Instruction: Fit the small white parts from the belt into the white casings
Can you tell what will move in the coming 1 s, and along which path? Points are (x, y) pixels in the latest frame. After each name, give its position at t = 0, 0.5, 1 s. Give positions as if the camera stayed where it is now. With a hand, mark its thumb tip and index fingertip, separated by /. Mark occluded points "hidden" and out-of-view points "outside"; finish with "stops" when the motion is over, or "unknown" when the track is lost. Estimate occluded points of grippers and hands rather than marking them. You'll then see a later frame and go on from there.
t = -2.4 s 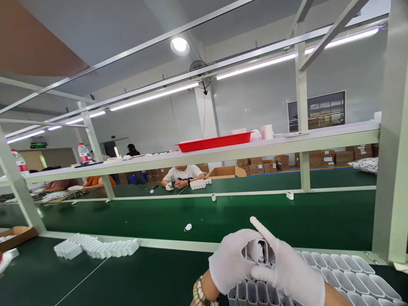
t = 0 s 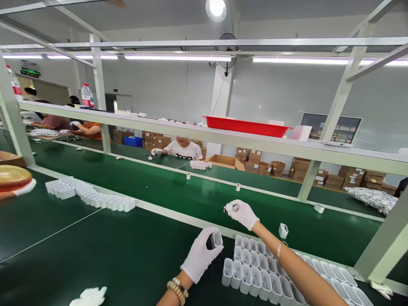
white plastic casing: (217, 240) (228, 262) (228, 263)
small white part with circuit board: (228, 208) (253, 253) (249, 255)
left hand: (217, 246)/(218, 233) (228, 266)/(233, 250) (228, 267)/(233, 252)
right hand: (227, 211)/(229, 210) (247, 269)/(238, 262) (247, 270)/(243, 274)

